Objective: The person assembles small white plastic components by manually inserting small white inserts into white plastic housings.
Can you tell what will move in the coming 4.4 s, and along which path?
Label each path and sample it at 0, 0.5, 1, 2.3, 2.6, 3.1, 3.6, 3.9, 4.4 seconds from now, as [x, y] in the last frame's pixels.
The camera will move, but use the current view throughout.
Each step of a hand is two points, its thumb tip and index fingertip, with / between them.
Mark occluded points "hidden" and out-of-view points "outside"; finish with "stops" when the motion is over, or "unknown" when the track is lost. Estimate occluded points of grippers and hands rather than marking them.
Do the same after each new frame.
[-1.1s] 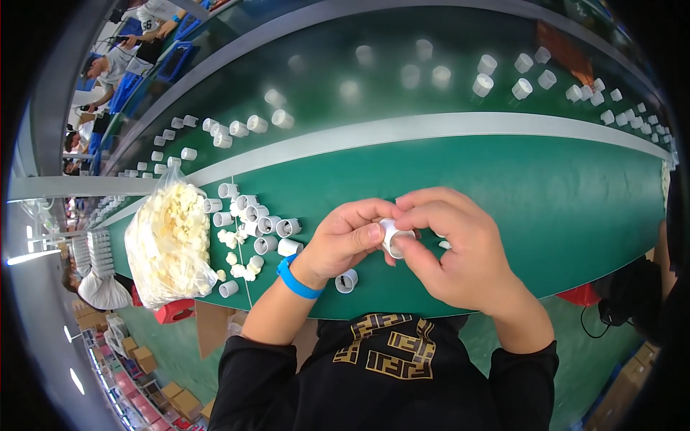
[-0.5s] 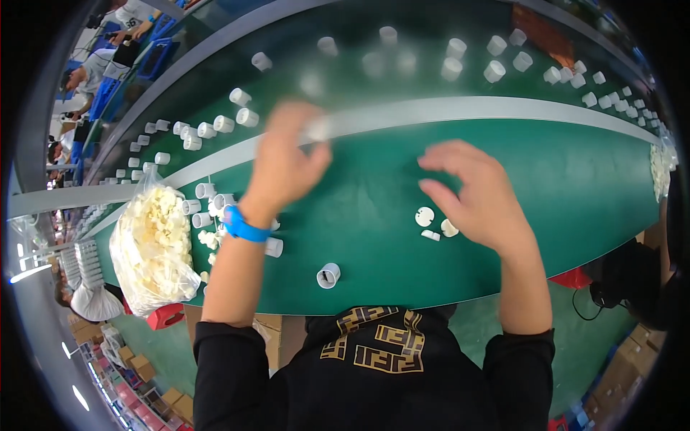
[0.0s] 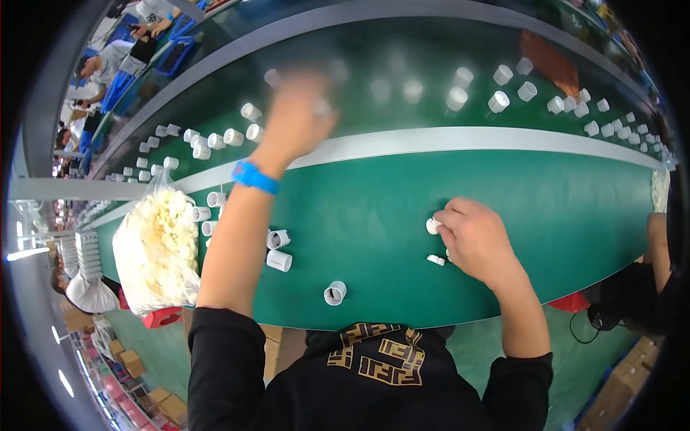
white plastic housing: [291, 134] [261, 122] stops
white plastic housing: [381, 91] [373, 110] [380, 264] [390, 266] [345, 150] [289, 106] stops
white plastic housing: [335, 292] [335, 292] [335, 292] [335, 292] [335, 292] [335, 292] [362, 291] [400, 279] [406, 277]
small white insert: [433, 225] [441, 215] [390, 262] hidden hidden hidden hidden hidden hidden
small white insert: [446, 252] [446, 252] [446, 252] [446, 252] [446, 252] [483, 247] [491, 236] [487, 251] [408, 272]
left hand: [332, 108]/[331, 75] [371, 126]/[371, 99] [372, 273]/[387, 224] [389, 275]/[406, 236] [351, 160]/[354, 129] [345, 213]/[350, 169] [359, 300]/[362, 274] [397, 283]/[398, 255] [411, 281]/[407, 250]
right hand: [444, 230]/[440, 221] [441, 231]/[442, 207] [402, 270]/[388, 250] [400, 255]/[411, 248] [462, 232]/[466, 216] [486, 258]/[486, 249] [505, 245]/[499, 229] [485, 264]/[487, 238] [409, 290]/[414, 265]

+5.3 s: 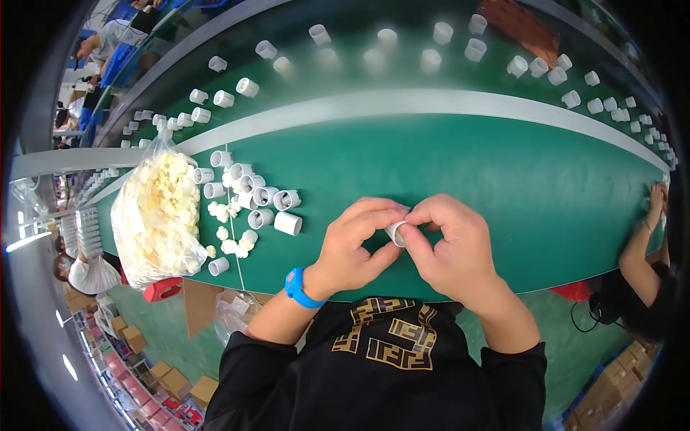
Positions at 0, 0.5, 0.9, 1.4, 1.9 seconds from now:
white plastic housing: [399, 232] [395, 191] [342, 129] [281, 67] [281, 67]
white plastic housing: [287, 199] [287, 199] [287, 199] [287, 199] [390, 213]
small white insert: [458, 230] [458, 230] [458, 230] [467, 206] [467, 211]
left hand: [401, 241]/[404, 212] [387, 199]/[391, 166] [288, 75]/[285, 46] [277, 213]/[298, 191] [387, 232]/[386, 192]
right hand: [406, 226]/[413, 219] [431, 208]/[439, 198] [478, 244]/[481, 222] [482, 211]/[489, 210] [468, 230]/[474, 205]

